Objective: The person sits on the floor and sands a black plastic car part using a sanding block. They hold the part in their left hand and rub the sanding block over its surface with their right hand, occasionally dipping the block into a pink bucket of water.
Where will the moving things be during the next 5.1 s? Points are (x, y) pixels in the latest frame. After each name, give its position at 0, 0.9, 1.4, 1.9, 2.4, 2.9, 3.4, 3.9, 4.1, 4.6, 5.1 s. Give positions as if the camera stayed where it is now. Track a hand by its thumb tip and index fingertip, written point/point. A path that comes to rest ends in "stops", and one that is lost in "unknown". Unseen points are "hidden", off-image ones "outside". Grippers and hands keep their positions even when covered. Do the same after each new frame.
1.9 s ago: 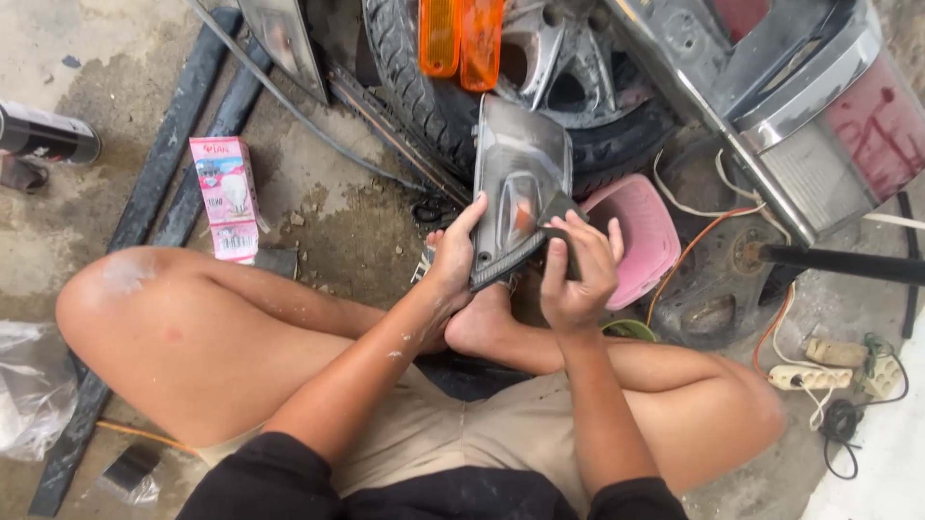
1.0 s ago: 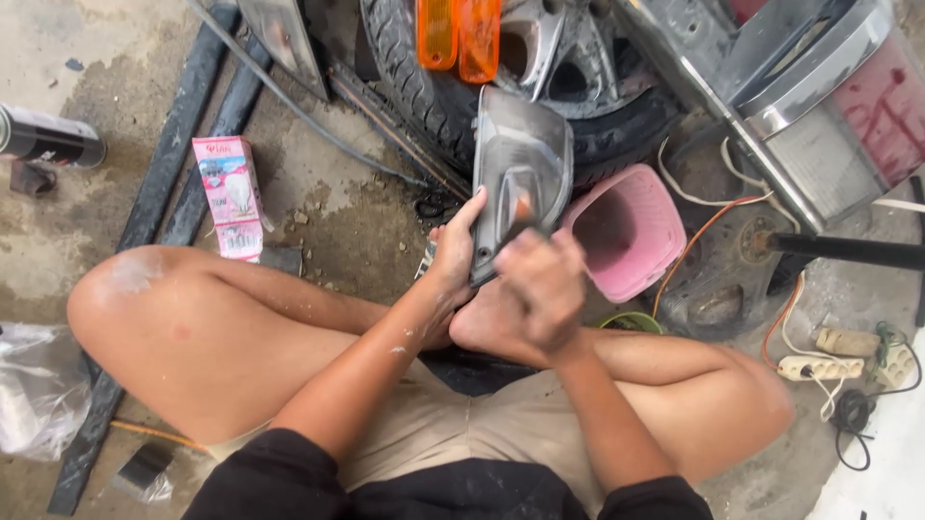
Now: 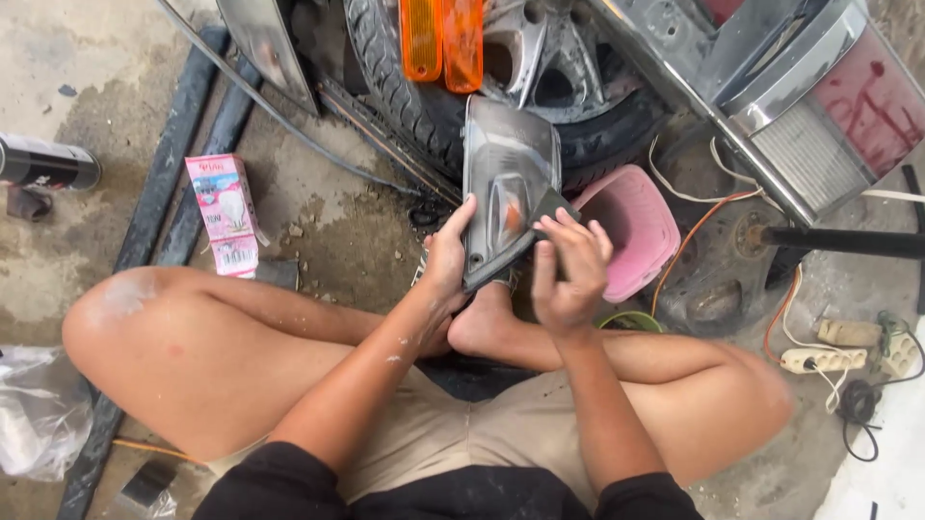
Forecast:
dark sanding pad: (551, 220) (500, 269) (522, 232) (539, 227) (534, 232) (539, 232) (536, 237) (541, 236) (520, 250) (504, 263) (511, 261)
left hand: (492, 192)/(492, 214) (482, 191)/(487, 215) (485, 190)/(488, 217) (492, 186)/(497, 213) (495, 195)/(489, 191) (481, 205)/(487, 205) (479, 198)/(487, 203) (482, 203)/(484, 207) (470, 198)/(462, 203) (474, 201)/(483, 199) (477, 199)/(478, 201)
right hand: (544, 241)/(535, 227) (490, 295)/(477, 281) (511, 274)/(497, 259) (515, 266)/(510, 248) (516, 269)/(509, 250) (527, 262)/(520, 245) (518, 265)/(512, 253) (529, 256)/(525, 249) (500, 277)/(492, 270) (479, 291)/(477, 283) (491, 295)/(482, 283)

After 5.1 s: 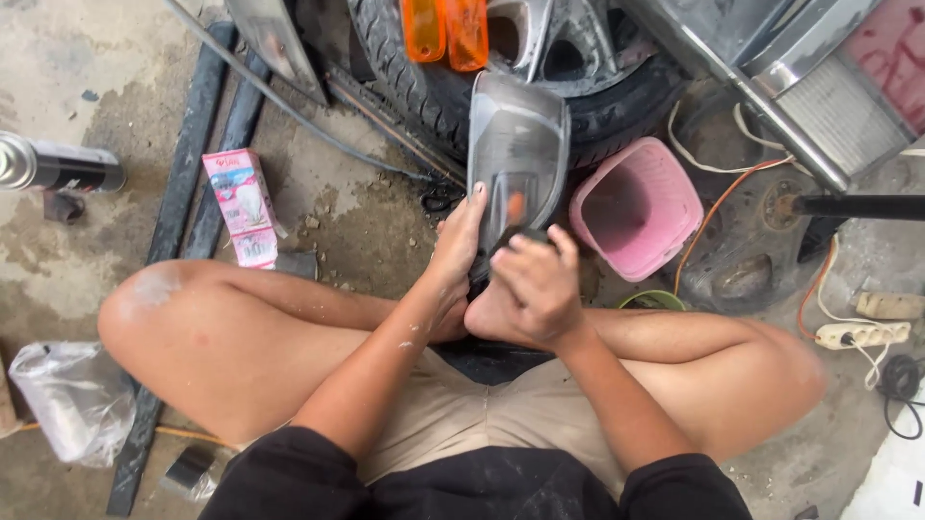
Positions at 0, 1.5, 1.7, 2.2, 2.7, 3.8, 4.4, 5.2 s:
dark sanding pad: (520, 241) (526, 236) (552, 208) (559, 210) (644, 233) (585, 238) (533, 252) (536, 244)
left hand: (483, 181)/(486, 183) (484, 178)/(481, 179) (477, 178)/(473, 184) (483, 180)/(478, 184) (534, 224)/(459, 156) (534, 223)/(469, 138) (489, 189)/(467, 152) (495, 190)/(478, 158)
right hand: (501, 276)/(492, 265) (508, 262)/(494, 252) (537, 236)/(532, 223) (544, 235)/(539, 226) (666, 208)/(664, 215) (585, 215)/(585, 217) (533, 220)/(543, 226) (557, 214)/(581, 224)

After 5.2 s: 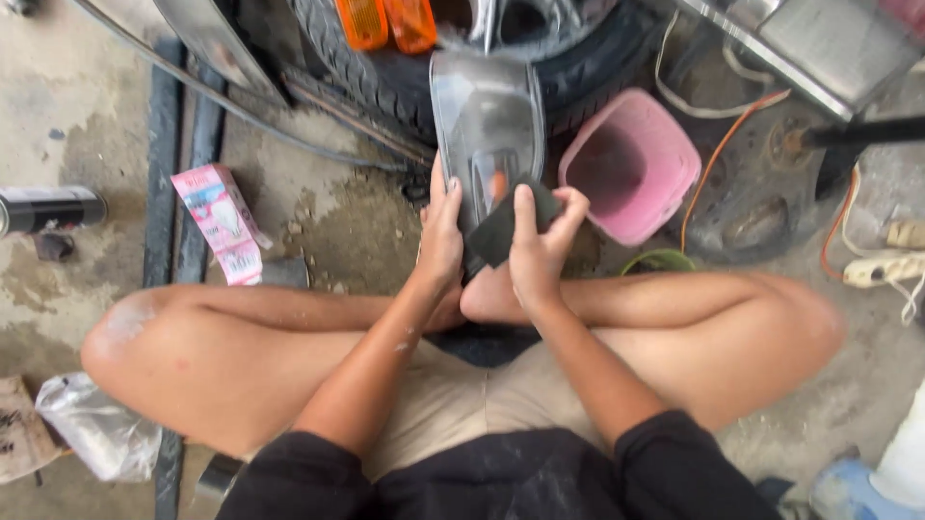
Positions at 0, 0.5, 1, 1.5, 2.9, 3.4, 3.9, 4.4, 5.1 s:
grey plastic car corner lamp: (490, 147) (492, 135) (489, 134) (488, 133) (489, 129) stops
dark sanding pad: (510, 222) (501, 226) (495, 227) (503, 217) (504, 219) (496, 200) (499, 204) (510, 211) (500, 193)
left hand: (458, 172)/(440, 139) (451, 170)/(435, 139) (460, 165)/(442, 139) (466, 163)/(454, 138) (467, 153)/(457, 128) (458, 168)/(453, 146) (461, 165)/(452, 147) stops
right hand: (528, 188)/(556, 195) (517, 190)/(558, 187) (511, 196)/(553, 186) (508, 185)/(561, 177) (507, 193)/(552, 183) (500, 158)/(547, 149) (500, 170)/(542, 161) (512, 183)/(554, 172) (507, 147)/(551, 139)

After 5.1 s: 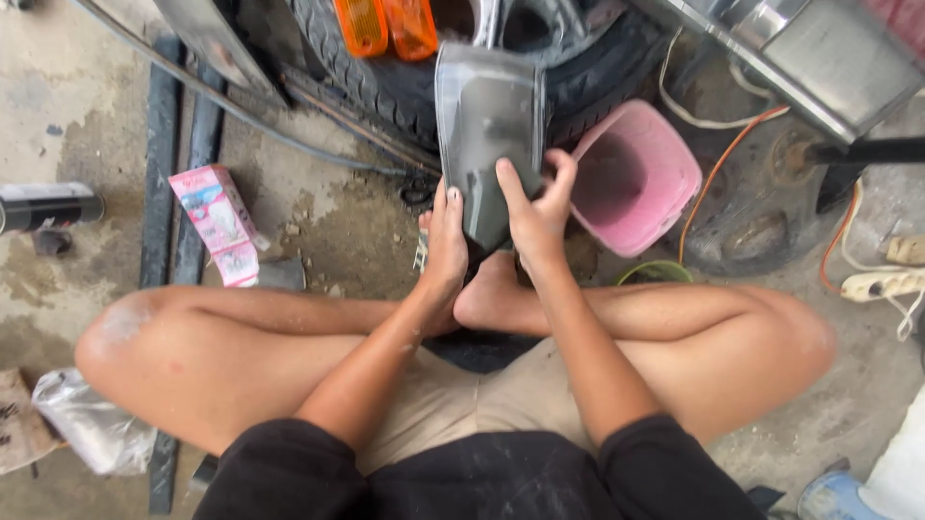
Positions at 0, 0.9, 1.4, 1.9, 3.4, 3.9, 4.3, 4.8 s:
dark sanding pad: (496, 207) (620, 172) (583, 192) hidden (479, 199) (501, 183) (493, 208) (490, 208)
left hand: (463, 175)/(453, 155) (476, 172)/(457, 143) (513, 212)/(420, 141) (481, 203)/(418, 143) (433, 169)/(445, 139) stops
right hand: (504, 162)/(549, 153) (662, 148)/(662, 161) (582, 196)/(585, 180) (578, 196)/(578, 181) (467, 183)/(570, 118) (475, 144)/(595, 75) (454, 183)/(563, 91) (457, 181)/(553, 77)

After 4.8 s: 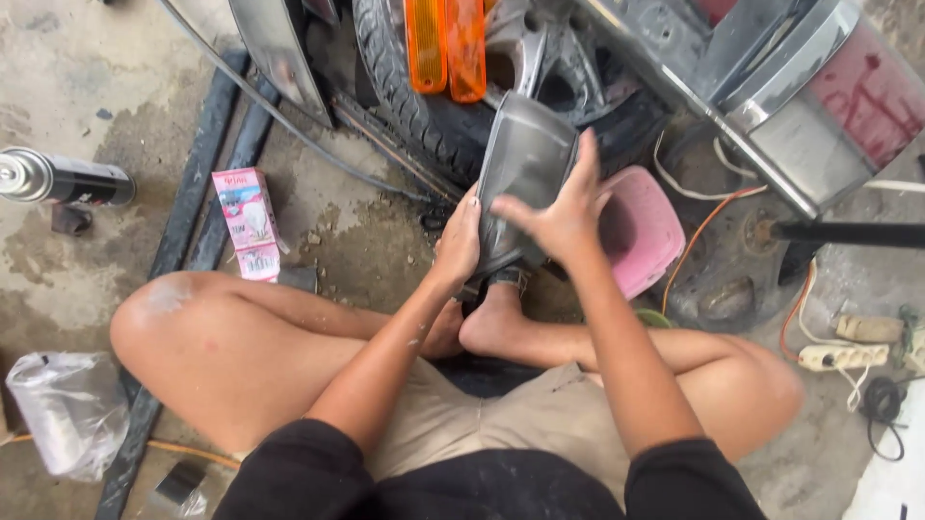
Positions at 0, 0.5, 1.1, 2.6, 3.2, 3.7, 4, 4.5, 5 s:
grey plastic car corner lamp: (522, 176) (519, 179) (517, 181) (525, 180) (524, 184) (537, 191) (536, 199) (527, 192) (503, 204)
dark sanding pad: (520, 235) (515, 229) (522, 227) (535, 218) (542, 198) hidden hidden hidden hidden
left hand: (474, 194)/(484, 172) (484, 191)/(497, 170) (479, 196)/(491, 176) (481, 197)/(496, 179) (487, 196)/(500, 177) (510, 234)/(502, 194) (501, 239)/(496, 205) (485, 209)/(482, 203) (469, 220)/(468, 216)
right hand: (495, 208)/(587, 134) (485, 222)/(561, 114) (496, 204)/(589, 114) (499, 190)/(587, 101) (520, 174)/(603, 96) (513, 254)/(537, 200) (515, 261)/(538, 210) (525, 237)/(556, 183) (516, 256)/(518, 193)

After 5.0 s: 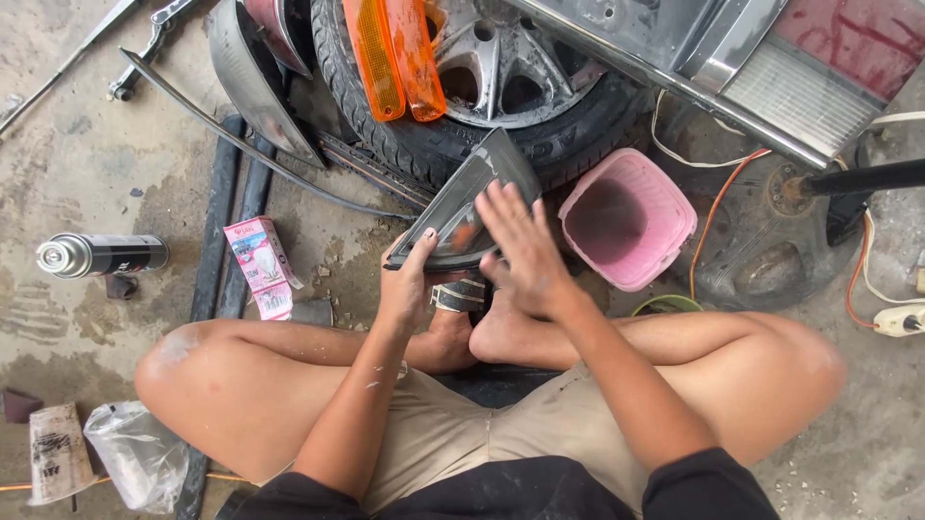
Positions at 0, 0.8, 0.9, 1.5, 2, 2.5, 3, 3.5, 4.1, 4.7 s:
grey plastic car corner lamp: (468, 209) (467, 212) (463, 214) (466, 206) (466, 211) (470, 215) (471, 226) (474, 224) (469, 228) (455, 222)
left hand: (434, 231)/(437, 227) (447, 236)/(448, 227) (449, 236)/(450, 227) (440, 230)/(444, 228) (438, 238)/(443, 235) (444, 250)/(448, 245) (442, 260)/(450, 251) (445, 255)/(450, 250) (450, 248)/(452, 241) (442, 238)/(447, 232)
right hand: (477, 260)/(475, 197) (473, 236)/(462, 184) (477, 217)/(469, 163) (455, 228)/(445, 177) (459, 219)/(461, 161) (452, 200)/(477, 141) (464, 144)/(499, 114) (461, 148)/(492, 116) (452, 166)/(479, 123) (465, 193)/(459, 155)

